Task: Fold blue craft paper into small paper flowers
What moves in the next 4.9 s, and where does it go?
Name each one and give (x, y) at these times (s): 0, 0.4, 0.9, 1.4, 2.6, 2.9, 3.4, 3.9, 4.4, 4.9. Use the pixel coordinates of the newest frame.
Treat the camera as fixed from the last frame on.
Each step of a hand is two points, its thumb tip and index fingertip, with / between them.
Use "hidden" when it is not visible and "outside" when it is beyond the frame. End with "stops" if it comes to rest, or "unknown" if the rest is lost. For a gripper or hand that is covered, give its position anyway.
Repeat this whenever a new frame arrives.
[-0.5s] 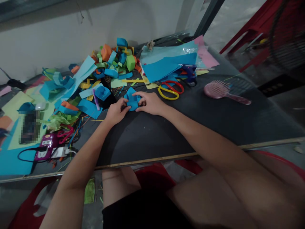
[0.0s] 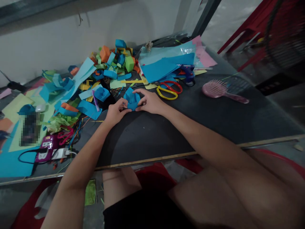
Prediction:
folded blue paper piece: (132, 100) (132, 100) (132, 98) (131, 96) (131, 97) (132, 98) (132, 100) (133, 103) (133, 107) (131, 108)
left hand: (131, 110)/(127, 108) (131, 111)/(132, 104) (130, 110)/(134, 105) (129, 109)/(128, 106) (132, 109)/(131, 112) (132, 110)/(130, 112) (130, 109)/(132, 111) (130, 110)/(131, 110) (121, 109)/(126, 110) (131, 116)/(130, 98)
right hand: (135, 112)/(132, 94) (136, 112)/(134, 97) (135, 111)/(132, 104) (133, 108)/(133, 107) (134, 109)/(134, 110) (135, 109)/(135, 111) (135, 112)/(134, 110) (135, 114)/(133, 109) (136, 114)/(136, 113) (133, 115)/(136, 113)

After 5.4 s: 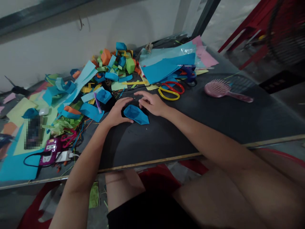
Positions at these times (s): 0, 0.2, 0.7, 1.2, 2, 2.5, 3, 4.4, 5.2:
folded blue paper piece: (136, 114) (135, 115) (131, 116) (133, 116) (133, 113) (134, 114) (134, 114) (133, 105) (135, 106)
left hand: (134, 122)/(134, 100) (127, 115)/(128, 109) (121, 111)/(130, 109) (126, 115)/(130, 112) (133, 115)/(130, 115) (132, 117)/(132, 120) (131, 124)/(133, 118) (130, 108)/(130, 110) (131, 111)/(130, 111)
right hand: (139, 102)/(134, 96) (140, 104)/(133, 98) (140, 108)/(134, 110) (137, 115)/(136, 118) (135, 114)/(136, 115) (139, 115)/(138, 117) (142, 119)/(138, 118) (137, 109)/(131, 94) (139, 108)/(134, 93)

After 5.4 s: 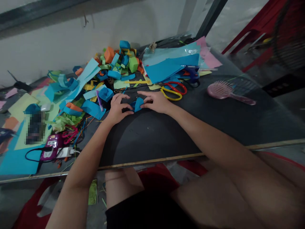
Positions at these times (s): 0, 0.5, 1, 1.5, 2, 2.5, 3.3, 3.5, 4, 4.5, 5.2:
right hand: (141, 107)/(136, 92) (140, 108)/(136, 93) (141, 108)/(135, 94) (140, 110)/(135, 98) (140, 109)/(136, 101) (140, 110)/(135, 101) (141, 110)/(134, 98) (141, 110)/(137, 97) (138, 106)/(136, 107) (138, 107)/(138, 109) (138, 109)/(136, 110)

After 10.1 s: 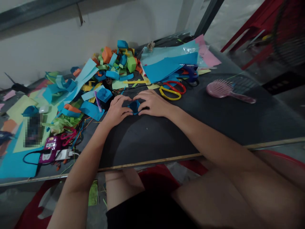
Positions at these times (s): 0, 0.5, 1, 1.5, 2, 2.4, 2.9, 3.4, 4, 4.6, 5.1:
folded blue paper piece: (135, 107) (134, 106) (134, 107) (134, 106) (135, 105) (134, 104) (134, 104) (133, 104) (133, 107) (133, 107) (126, 104)
left hand: (132, 113)/(132, 112) (133, 114)/(132, 111) (133, 114)/(132, 111) (134, 114)/(134, 109) (135, 113)/(135, 109) (135, 113)/(135, 108) (136, 112)/(137, 108) (131, 111)/(129, 112) (133, 110)/(131, 112) (134, 107)/(132, 101) (130, 104)/(130, 101)
right hand: (138, 113)/(138, 113) (136, 114)/(136, 111) (136, 114)/(134, 111) (137, 113)/(136, 109) (137, 112)/(135, 105) (137, 112)/(136, 107) (138, 111)/(136, 108) (134, 113)/(134, 109) (135, 107)/(138, 111) (136, 111)/(137, 116) (138, 104)/(136, 97)

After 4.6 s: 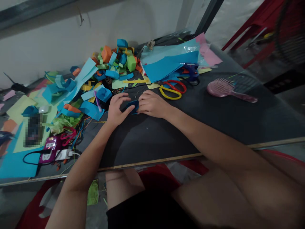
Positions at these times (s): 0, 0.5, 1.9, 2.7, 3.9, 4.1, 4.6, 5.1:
folded blue paper piece: (133, 107) (126, 104) (137, 111) (135, 115) (134, 107) (134, 105) (133, 105) (131, 103)
left hand: (134, 107)/(131, 101) (130, 103)/(130, 101) (133, 110)/(137, 104) (130, 110)/(134, 109) (128, 103)/(130, 101) (129, 107)/(131, 99) (130, 107)/(131, 102) (127, 103)/(129, 100)
right hand: (136, 110)/(137, 115) (138, 104)/(136, 97) (141, 105)/(140, 108) (137, 109)/(134, 110) (135, 108)/(135, 108) (136, 106)/(135, 108) (136, 106)/(136, 108) (136, 97)/(135, 102)

